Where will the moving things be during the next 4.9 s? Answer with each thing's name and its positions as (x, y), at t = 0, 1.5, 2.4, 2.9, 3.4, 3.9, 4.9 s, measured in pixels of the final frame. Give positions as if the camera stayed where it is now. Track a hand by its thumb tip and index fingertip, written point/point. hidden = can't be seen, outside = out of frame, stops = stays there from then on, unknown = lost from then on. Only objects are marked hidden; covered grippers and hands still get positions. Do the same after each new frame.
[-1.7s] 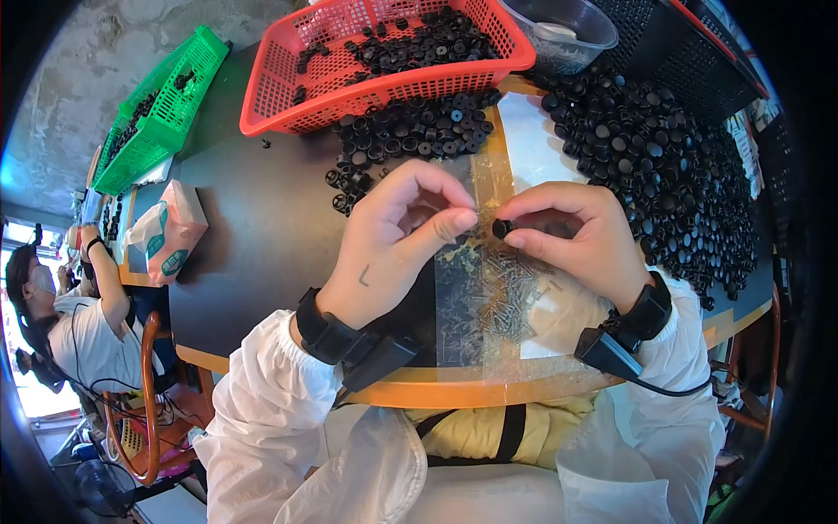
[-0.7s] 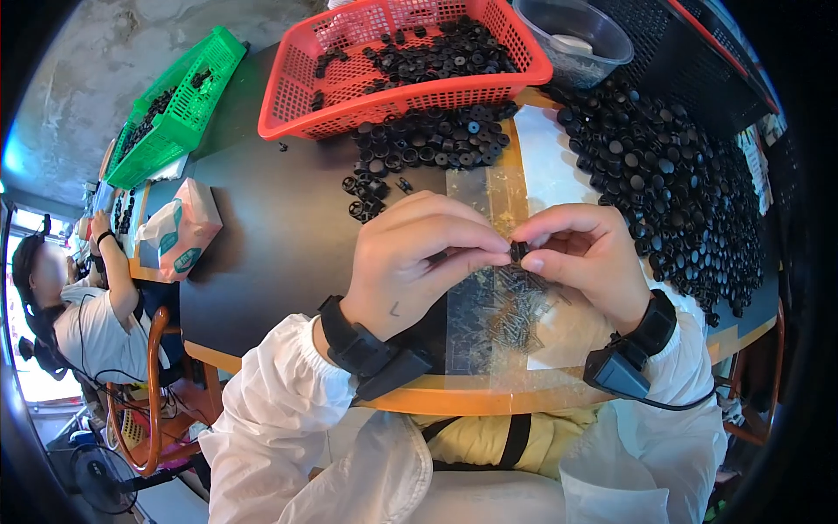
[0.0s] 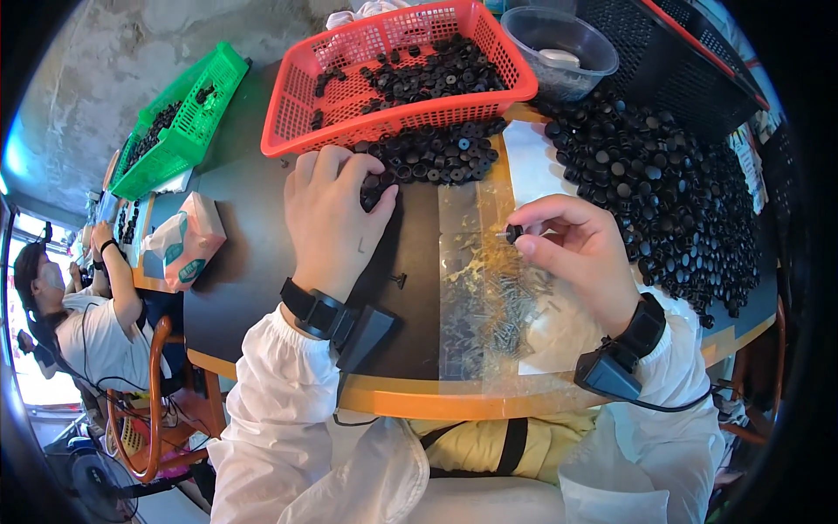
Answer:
black plastic disc: (513, 233) (495, 259) (501, 254) (499, 271) hidden hidden hidden
black plastic wheel cap: hidden (480, 259) (482, 258) (488, 269) (515, 318) (527, 320) (530, 326)
left hand: (384, 188)/(375, 178) (485, 281)/(482, 238) (488, 288)/(471, 239) (492, 299)/(483, 245) (511, 350)/(522, 298) (520, 358)/(527, 303) (518, 363)/(531, 312)
right hand: (521, 248)/(510, 220) (503, 274)/(501, 246) (507, 269)/(504, 239) (492, 285)/(489, 244) (501, 348)/(514, 320) (517, 349)/(504, 340) (516, 360)/(508, 340)

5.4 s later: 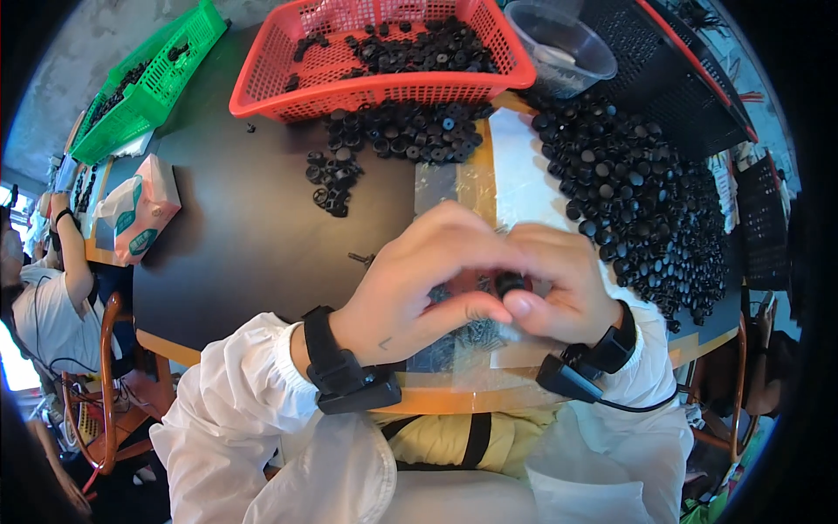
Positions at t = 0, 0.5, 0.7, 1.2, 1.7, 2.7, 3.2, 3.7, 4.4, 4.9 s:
black plastic wheel cap: hidden hidden hidden hidden (525, 190) (492, 233) (471, 232) stops
black plastic disc: hidden hidden hidden hidden hidden hidden hidden (469, 174) (478, 209) (471, 227)
small metal pin: hidden hidden hidden hidden hidden (472, 221) (438, 185) (452, 189) (459, 209) (478, 197)
left hand: (506, 340)/(519, 265) (391, 176)/(377, 146) (247, 147)/(255, 126) (308, 144)/(329, 144) (442, 228)/(441, 211) (451, 230)/(460, 197) (435, 197)/(424, 175) (439, 192)/(436, 172) (441, 218)/(442, 198) (442, 231)/(447, 215)
right hand: (494, 309)/(500, 284) (674, 148)/(688, 149) (558, 141)/(551, 118) (398, 162)/(395, 146) (527, 206)/(523, 171) (485, 257)/(489, 224) (479, 174)/(470, 147) (489, 180)/(486, 162) (483, 226)/(475, 198) (476, 248)/(469, 213)

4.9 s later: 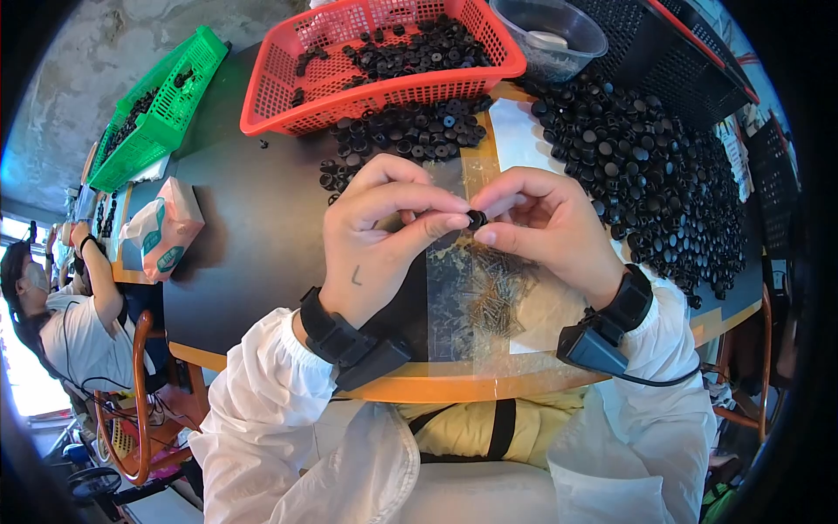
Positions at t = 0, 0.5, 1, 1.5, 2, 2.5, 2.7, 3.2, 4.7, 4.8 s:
black plastic wheel cap: (477, 223) (477, 223) (462, 195) (471, 210) (471, 213) (471, 229) (470, 228) (472, 243) (505, 279) (514, 267)
black plastic disc: (475, 219) (506, 181) (493, 205) (489, 209) (485, 212) (487, 232) (485, 231) hidden hidden hidden
small metal pin: (480, 189) (497, 177) hidden hidden hidden hidden hidden hidden hidden hidden
left hand: (449, 225)/(451, 209) (476, 237)/(457, 177) (461, 220)/(456, 184) (461, 226)/(460, 194) (457, 231)/(464, 191) (451, 239)/(468, 193) (449, 237)/(467, 190) (461, 255)/(471, 203) (495, 305)/(482, 223) (499, 297)/(483, 210)
right hand: (482, 238)/(473, 205) (507, 199)/(496, 171) (495, 212)/(506, 189) (486, 227)/(498, 203) (482, 228)/(493, 199) (483, 248)/(496, 221) (477, 251)/(489, 210) (472, 270)/(472, 230) (491, 303)/(498, 290) (505, 291)/(507, 269)

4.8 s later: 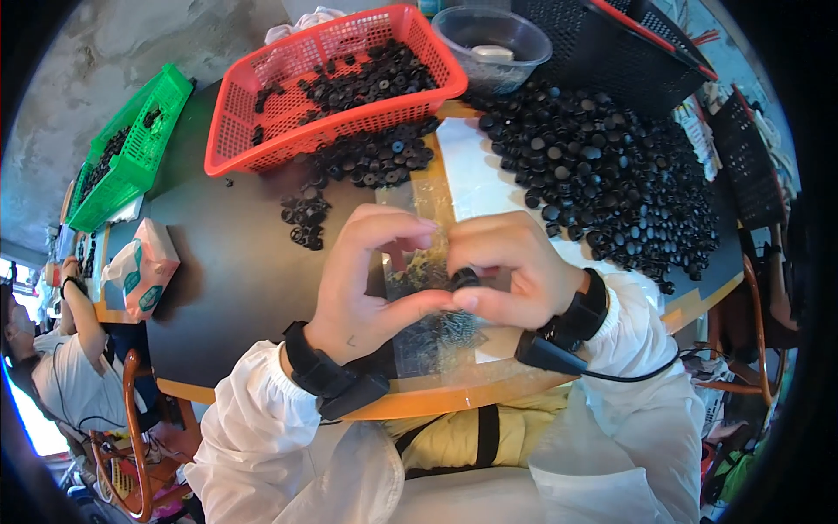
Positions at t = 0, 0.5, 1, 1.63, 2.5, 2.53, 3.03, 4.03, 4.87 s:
black plastic disc: hidden hidden hidden (445, 154) (440, 215) (439, 215) (433, 226) (446, 205) (442, 207)
left hand: (454, 311)/(425, 231) (422, 253)/(430, 237) (425, 250)/(434, 233) (430, 255)/(426, 240) (419, 242)/(418, 223) (419, 242)/(417, 220) (416, 245)/(391, 189) (278, 159)/(283, 154) (389, 228)/(393, 196)
right hand: (458, 305)/(458, 284) (619, 97)/(637, 97) (442, 153)/(430, 138) (449, 171)/(440, 154) (450, 212)/(430, 210) (451, 210)/(431, 208) (444, 232)/(430, 214) (464, 203)/(441, 197) (461, 205)/(435, 199)

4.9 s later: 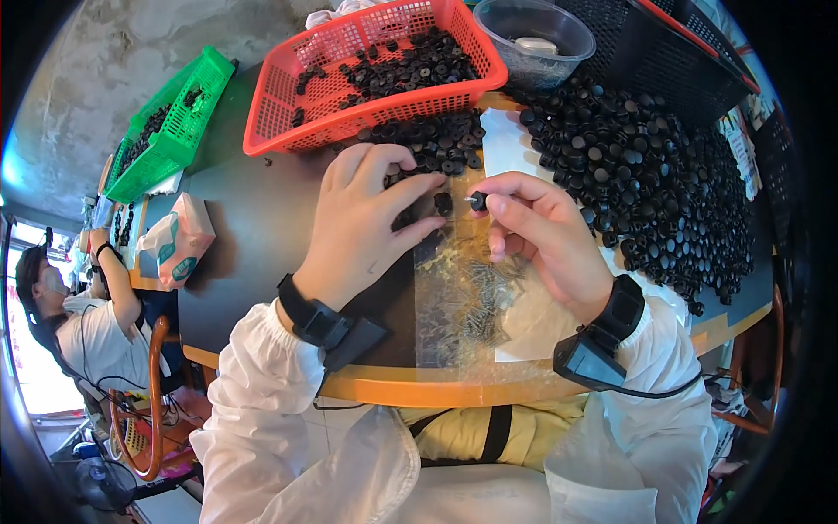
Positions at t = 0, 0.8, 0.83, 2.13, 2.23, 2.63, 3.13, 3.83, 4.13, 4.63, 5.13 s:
black plastic disc: (478, 200) (473, 213) (473, 211) (478, 218) (477, 219) (476, 218) hidden hidden hidden hidden hidden
black plastic wheel cap: (443, 203) (454, 213) (453, 211) (464, 218) (463, 218) (461, 216) (469, 241) (473, 293) (489, 248) (495, 271) (510, 229)
left hand: (426, 216)/(432, 185) (452, 236)/(455, 193) (451, 237)/(455, 195) (453, 238)/(452, 198) (453, 236)/(453, 198) (453, 234)/(450, 197) (454, 244)/(464, 213) (467, 294)/(474, 241) (467, 268)/(473, 218) (466, 271)/(492, 247) (468, 279)/(472, 219)
right hand: (497, 200)/(472, 191) (478, 227)/(473, 201) (478, 227)/(473, 201) (484, 232)/(485, 207) (485, 233)/(483, 207) (486, 232)/(480, 206) (468, 259)/(472, 235) (468, 319)/(476, 297) (479, 276)/(491, 243) (482, 288)/(478, 255) (502, 253)/(524, 231)

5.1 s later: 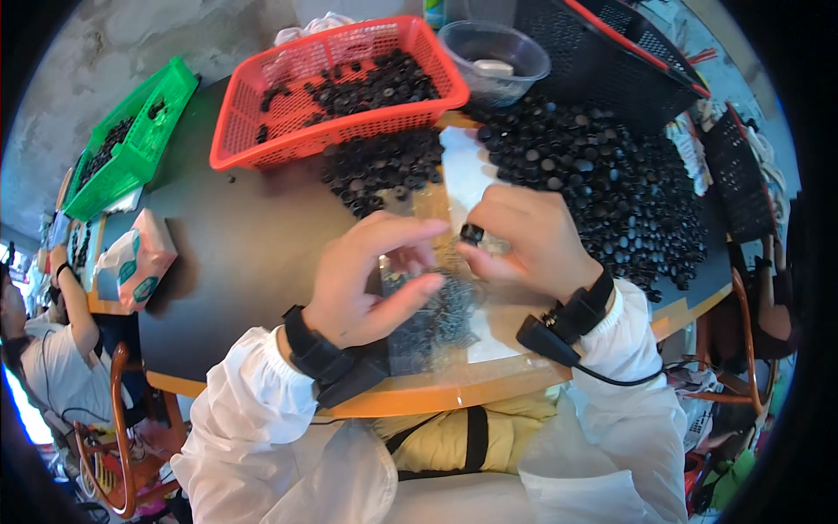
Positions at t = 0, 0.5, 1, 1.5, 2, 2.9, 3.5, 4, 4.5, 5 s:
black plastic disc: hidden hidden (435, 178) (443, 188) (442, 215) (432, 221) (433, 219) (459, 174) (442, 191) (423, 227)
black plastic wheel cap: hidden hidden hidden hidden hidden hidden hidden hidden (377, 223) (404, 232)
left hand: (437, 283)/(442, 224) (416, 252)/(448, 251) (417, 263)/(422, 249) (417, 246)/(419, 230) (411, 227)/(419, 192) (409, 225)/(407, 212) (409, 231)/(417, 210) (378, 222)/(364, 192) (371, 237)/(366, 216) (404, 249)/(395, 216)
right hand: (465, 258)/(485, 236) (608, 129)/(618, 112) (456, 199)/(445, 176) (452, 198)/(446, 174) (437, 228)/(430, 209) (431, 237)/(433, 210) (433, 232)/(433, 203) (469, 171)/(457, 168) (448, 194)/(442, 183) (423, 239)/(425, 218)

